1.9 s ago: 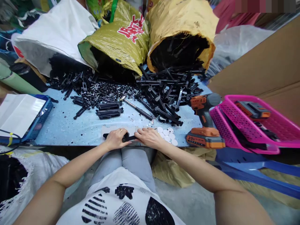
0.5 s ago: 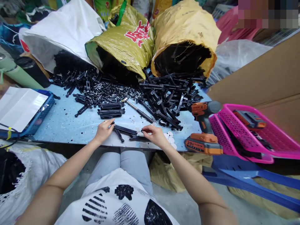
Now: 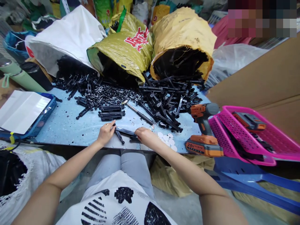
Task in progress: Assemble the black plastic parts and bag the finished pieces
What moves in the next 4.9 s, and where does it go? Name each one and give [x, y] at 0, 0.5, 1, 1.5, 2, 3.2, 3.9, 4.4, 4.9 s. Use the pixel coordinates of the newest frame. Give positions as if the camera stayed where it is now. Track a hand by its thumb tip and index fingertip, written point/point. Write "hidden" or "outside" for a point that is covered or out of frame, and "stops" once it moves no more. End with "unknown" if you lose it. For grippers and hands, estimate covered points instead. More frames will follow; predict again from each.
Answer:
black plastic hinged body: [126, 132] [125, 131] [118, 132] [122, 136] [125, 137] [137, 177] [108, 124] stops
long black plastic lever: [135, 141] [134, 140] [147, 139] [153, 145] [154, 138] [146, 181] hidden hidden hidden
short black plastic link: hidden hidden hidden hidden hidden [77, 109] [81, 109] [99, 124] [126, 135]
left hand: [115, 126]/[116, 121] [116, 129]/[118, 124] [121, 138]/[118, 142] [122, 140]/[122, 140] [132, 141]/[132, 132] [121, 189]/[137, 159] [88, 110]/[85, 106] [101, 123]/[101, 120] [126, 137]/[128, 129]
right hand: [139, 135]/[137, 137] [135, 135]/[132, 134] [118, 133]/[115, 128] [126, 146]/[122, 138] [135, 142]/[134, 132] [146, 160]/[130, 145] [132, 89]/[134, 87] [126, 137]/[122, 130] [130, 134]/[126, 126]

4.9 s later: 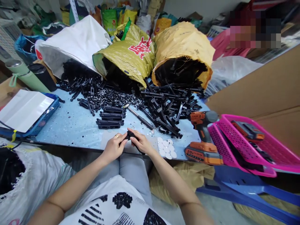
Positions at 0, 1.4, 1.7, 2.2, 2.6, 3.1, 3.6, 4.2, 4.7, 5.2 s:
black plastic hinged body: [135, 139] [132, 134] [128, 147] [119, 137] [117, 138] [116, 139] [125, 138] stops
short black plastic link: [126, 137] [129, 133] [121, 136] hidden hidden hidden [119, 144] stops
long black plastic lever: hidden hidden hidden [140, 139] [133, 146] [133, 142] [137, 142] [143, 143] stops
left hand: [126, 140]/[129, 132] [126, 136]/[131, 128] [122, 141]/[130, 135] [123, 139]/[125, 134] [131, 149]/[129, 137] [129, 146]/[127, 137] [129, 105]/[131, 102] [118, 115]/[117, 115] [112, 134]/[113, 136] [115, 139]/[118, 134]
right hand: [131, 137]/[127, 128] [129, 138]/[130, 125] [151, 119]/[152, 116] [145, 139]/[147, 135] [135, 148]/[138, 146] [134, 145]/[137, 142] [141, 144]/[141, 140] [136, 107]/[134, 106] [141, 134]/[137, 133] [137, 139]/[135, 141]

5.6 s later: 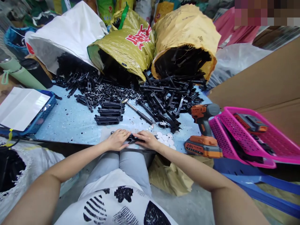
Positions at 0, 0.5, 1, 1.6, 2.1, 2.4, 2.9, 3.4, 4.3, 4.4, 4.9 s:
black plastic hinged body: [123, 135] [123, 140] [130, 178] [105, 124] [100, 128] stops
long black plastic lever: [136, 140] [135, 144] [142, 185] hidden hidden hidden hidden hidden hidden hidden hidden
black plastic hinged body: hidden hidden hidden hidden hidden [110, 76] [126, 109] [159, 144] [134, 139] [134, 138] [133, 132]
short black plastic link: hidden hidden [84, 101] [84, 101] [83, 98] [94, 101] [106, 122] [114, 134] [125, 132] [125, 134] hidden
left hand: [129, 146]/[132, 133] [125, 134]/[121, 136] [117, 183]/[134, 162] [113, 129]/[111, 118] [89, 103]/[84, 102] [95, 105]/[95, 103] [110, 126]/[108, 122] [114, 135]/[114, 134] [127, 134]/[127, 127] [127, 135]/[128, 128] [129, 134]/[132, 126]
right hand: [136, 143]/[132, 135] [136, 147]/[144, 142] [131, 158]/[120, 143] [112, 96]/[115, 90] [115, 78]/[116, 81] [112, 77]/[114, 81] [127, 103]/[124, 100] [147, 130]/[147, 123] [134, 129]/[129, 123] [132, 132]/[129, 123] [132, 135]/[130, 124]

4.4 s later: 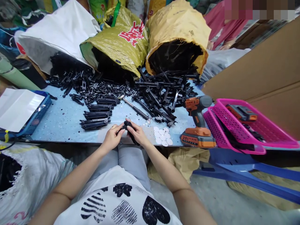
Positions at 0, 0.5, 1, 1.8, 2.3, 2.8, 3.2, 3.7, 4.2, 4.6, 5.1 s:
black plastic hinged body: [130, 133] [129, 127] [129, 132] [121, 131] [120, 131] [126, 129] [126, 129] [126, 129] [125, 129] [125, 129] [130, 130]
short black plastic link: [121, 129] hidden hidden hidden hidden [119, 138] [119, 138] [119, 138] [118, 136] [119, 138] hidden
long black plastic lever: hidden hidden hidden [141, 134] [142, 132] [142, 129] [143, 126] [143, 126] [143, 126] [147, 129] [141, 133]
left hand: [123, 130]/[124, 123] [125, 128]/[128, 121] [124, 131]/[129, 128] [137, 139]/[134, 127] [135, 139]/[133, 128] [137, 115]/[138, 110] [131, 93]/[131, 94] [117, 120]/[115, 122] [115, 126]/[112, 128] [116, 132]/[114, 125] [132, 135]/[129, 128]
right hand: [127, 127]/[125, 119] [128, 130]/[125, 120] [154, 96]/[156, 90] [138, 138]/[141, 136] [138, 138]/[141, 136] [141, 134]/[144, 132] [141, 96]/[139, 97] [141, 119]/[138, 118] [140, 128]/[138, 130] [129, 130]/[127, 120] [141, 136]/[148, 133]

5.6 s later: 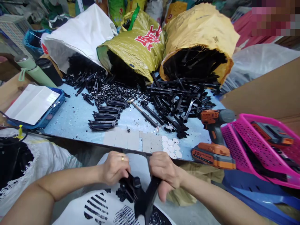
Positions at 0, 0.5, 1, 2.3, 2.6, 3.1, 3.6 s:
small metal hammer: [143, 113] [143, 113] [143, 113] [150, 130] [147, 136] [155, 123] [155, 123]
black plastic hinged body: [131, 186] [115, 147] [119, 142] [122, 135] [122, 135] [124, 147] [120, 177]
long black plastic lever: [149, 197] [126, 152] [138, 143] [135, 138] [135, 138] [134, 150] [127, 185]
left hand: [127, 170]/[128, 174] [114, 140]/[109, 147] [117, 136]/[112, 142] [114, 137]/[122, 133] [117, 138]/[122, 133] [120, 145]/[114, 144] [108, 194]/[121, 159]
right hand: [159, 201]/[156, 177] [124, 147]/[133, 147] [120, 149]/[121, 138] [151, 140]/[151, 147] [149, 145]/[148, 152] [134, 155]/[141, 150] [109, 154]/[107, 147]

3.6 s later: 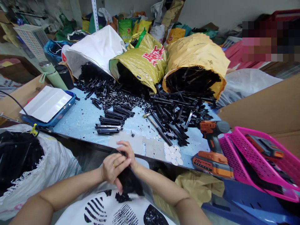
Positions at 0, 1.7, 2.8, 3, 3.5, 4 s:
orange and grey cordless drill: [213, 147] [135, 93] [118, 98] [114, 99] [104, 106] [93, 115]
left hand: [119, 190]/[130, 159] [136, 119]/[128, 111] [132, 128]/[126, 118] unknown
right hand: [118, 154]/[115, 148] [127, 100]/[131, 97] [120, 109]/[122, 107] [116, 111]/[118, 109] [109, 117]/[112, 115] [102, 124]/[104, 121]

